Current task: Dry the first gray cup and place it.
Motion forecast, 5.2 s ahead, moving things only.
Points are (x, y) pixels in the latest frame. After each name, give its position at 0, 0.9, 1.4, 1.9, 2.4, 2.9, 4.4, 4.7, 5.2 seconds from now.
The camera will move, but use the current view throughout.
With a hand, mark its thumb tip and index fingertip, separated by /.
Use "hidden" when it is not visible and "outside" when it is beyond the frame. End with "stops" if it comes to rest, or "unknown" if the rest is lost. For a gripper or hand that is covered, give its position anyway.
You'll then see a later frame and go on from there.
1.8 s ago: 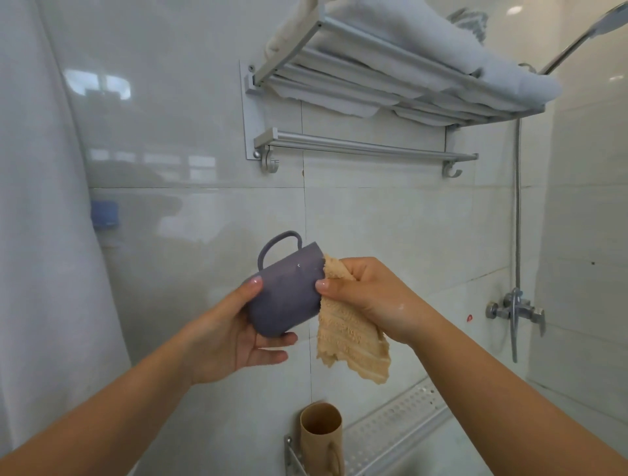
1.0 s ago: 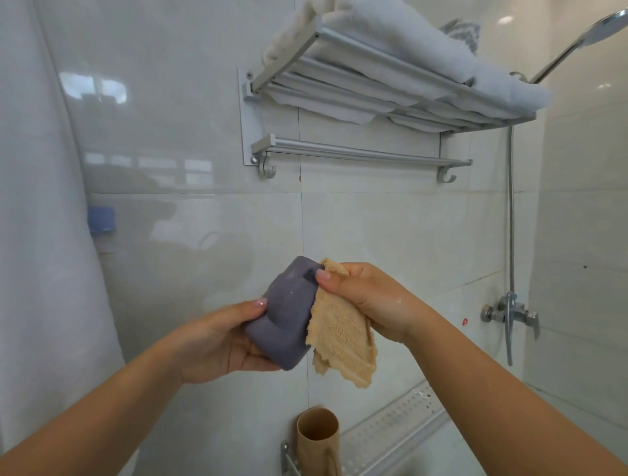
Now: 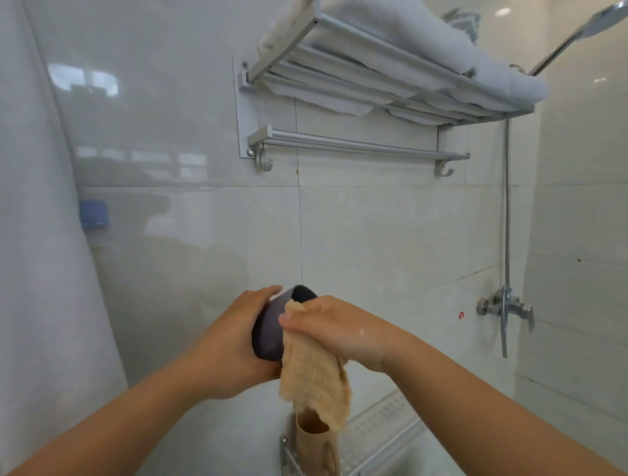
gray-purple cup: (275, 326) (290, 356) (296, 338) (297, 350) (333, 345) (398, 364) (349, 409) stops
tan cloth: (314, 373) (304, 327) (320, 376) (338, 408) (416, 311) (445, 387) (385, 353) (362, 301) (317, 258)
left hand: (297, 371)/(291, 299) (305, 341)/(296, 293) (302, 386)/(313, 313) (294, 392)/(316, 329) (346, 370)/(335, 323) (403, 368)/(385, 347) (363, 341)/(354, 355) (340, 278)/(352, 290) (327, 170)/(307, 154)
right hand: (277, 317)/(285, 342) (296, 317)/(276, 307) (314, 387)/(328, 392) (311, 404)/(320, 397) (408, 306)/(410, 301) (416, 347)/(407, 351) (375, 331)/(370, 335) (355, 264)/(349, 272) (326, 196)/(325, 192)

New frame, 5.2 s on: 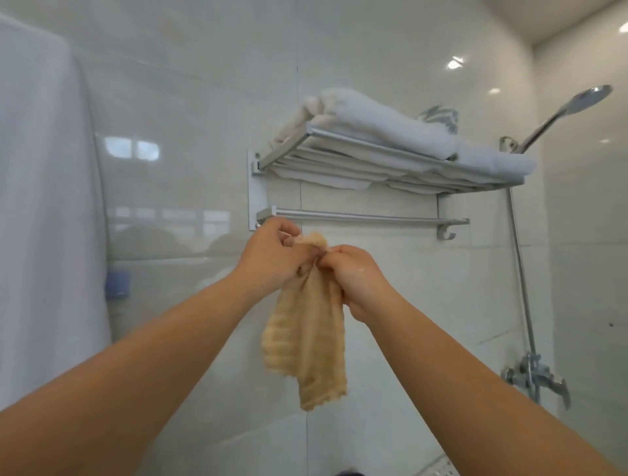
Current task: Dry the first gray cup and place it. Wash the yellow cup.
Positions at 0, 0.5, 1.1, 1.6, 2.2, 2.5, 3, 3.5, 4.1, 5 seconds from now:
tan cloth: (309, 329) (315, 248) (306, 248) (310, 231) hidden hidden hidden hidden hidden hidden
left hand: (321, 245)/(304, 232) (305, 201)/(303, 211) (298, 193)/(292, 209) (212, 263)/(216, 271) unknown
right hand: (321, 268)/(318, 266) (318, 198)/(320, 206) (303, 196)/(307, 222) (265, 272)/(257, 286) outside unknown

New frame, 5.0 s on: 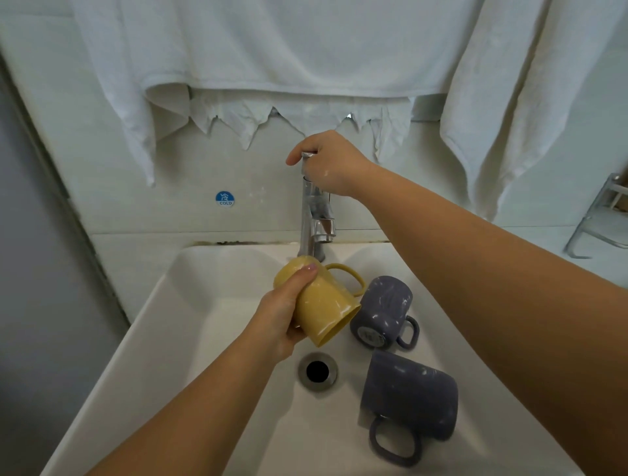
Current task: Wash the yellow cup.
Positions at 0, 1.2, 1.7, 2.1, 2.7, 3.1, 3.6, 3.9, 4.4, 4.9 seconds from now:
yellow cup: (317, 300) (313, 282) (315, 286) (320, 306) (325, 301) (324, 299) (321, 299) (318, 297) stops
left hand: (315, 268)/(296, 282) (297, 262)/(300, 269) (313, 286)/(308, 292) (310, 276)/(307, 294) (288, 268)/(303, 284) (288, 266)/(301, 282) (288, 267)/(300, 282) (283, 267)/(299, 282) stops
right hand: (319, 163)/(290, 163) (330, 256)/(329, 273) (308, 254)/(311, 255) (316, 250)/(319, 253) (298, 263)/(311, 263) (298, 262)/(310, 262) (310, 250)/(315, 260) (301, 265)/(313, 256) (303, 258)/(307, 263) (321, 246)/(313, 262)

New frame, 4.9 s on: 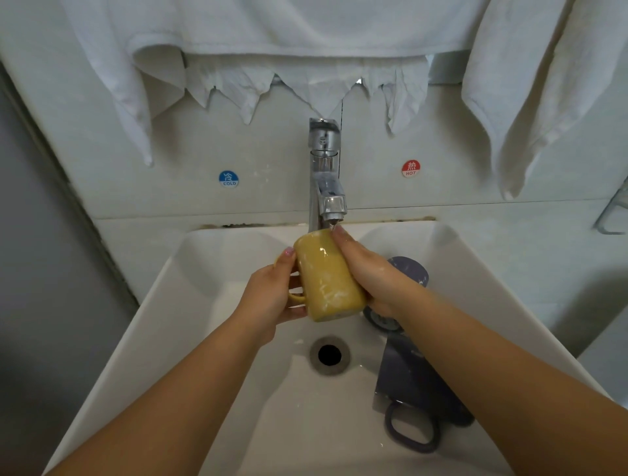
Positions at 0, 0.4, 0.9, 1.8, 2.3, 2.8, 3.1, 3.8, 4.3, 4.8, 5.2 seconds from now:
yellow cup: (329, 276) (328, 274) (328, 279) (322, 288) (322, 277) (326, 277) (325, 278) (332, 266) (330, 268) (330, 273) (329, 274)
left hand: (289, 248)/(309, 265) (309, 246)/(314, 267) (345, 274)/(308, 259) (350, 284)/(303, 251) (341, 270)/(295, 243) (353, 276)/(309, 241) (348, 280)/(302, 237) (341, 264)/(337, 270) (347, 279)/(326, 265) (351, 287)/(335, 260) (353, 289)/(337, 262)
right hand: (331, 225)/(322, 242) (331, 223)/(324, 243) (334, 226)/(329, 244) (328, 229)/(321, 246) (322, 240)/(321, 244) (314, 245)/(321, 250) (318, 236)/(329, 249) (323, 243)/(330, 232) (318, 242)/(341, 236) (312, 244)/(341, 237) (309, 244)/(337, 234)

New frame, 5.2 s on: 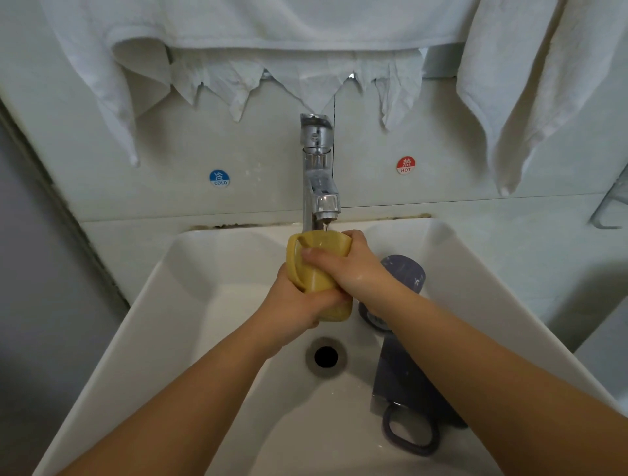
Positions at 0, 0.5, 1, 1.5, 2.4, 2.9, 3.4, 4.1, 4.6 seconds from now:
yellow cup: (324, 275) (318, 273) (314, 272) (314, 272) (317, 273) (315, 284) (315, 283) (306, 273) (293, 262)
left hand: (348, 290)/(332, 262) (347, 291)/(311, 252) (337, 275)/(303, 250) (333, 275)/(303, 251) (342, 283)/(312, 262) (337, 295)/(305, 257) (331, 288)/(306, 263) (309, 273)/(305, 267) (288, 242)/(290, 251)
right hand: (303, 244)/(332, 233) (307, 233)/(322, 232) (313, 227)/(320, 232) (304, 238)/(319, 230) (315, 219)/(319, 234) (311, 228)/(317, 252) (313, 244)/(314, 246) (313, 231)/(308, 242) (302, 255)/(300, 250)

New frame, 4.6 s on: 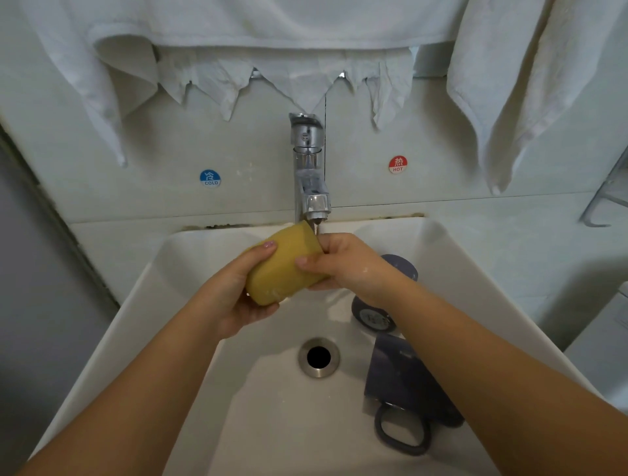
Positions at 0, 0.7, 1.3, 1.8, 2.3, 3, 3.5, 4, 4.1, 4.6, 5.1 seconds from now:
yellow cup: (285, 263) (289, 263) (291, 273) (290, 275) (282, 270) (293, 265) (290, 265) (295, 269) (296, 266) (296, 266) (284, 266)
left hand: (278, 242)/(282, 252) (297, 240)/(282, 243) (289, 247)/(284, 261) (282, 244)/(279, 266) (270, 236)/(270, 259) (286, 238)/(270, 239) (279, 233)/(266, 240) (280, 237)/(282, 263) (300, 249)/(284, 256) (289, 243)/(270, 245) (266, 230)/(257, 246)
right hand: (293, 255)/(291, 250) (306, 231)/(298, 241) (303, 245)/(296, 257) (306, 235)/(300, 252) (302, 255)/(297, 256) (298, 246)/(302, 248) (290, 247)/(305, 242) (309, 226)/(312, 239) (317, 219)/(312, 237) (313, 221)/(310, 235) (306, 234)/(304, 243)

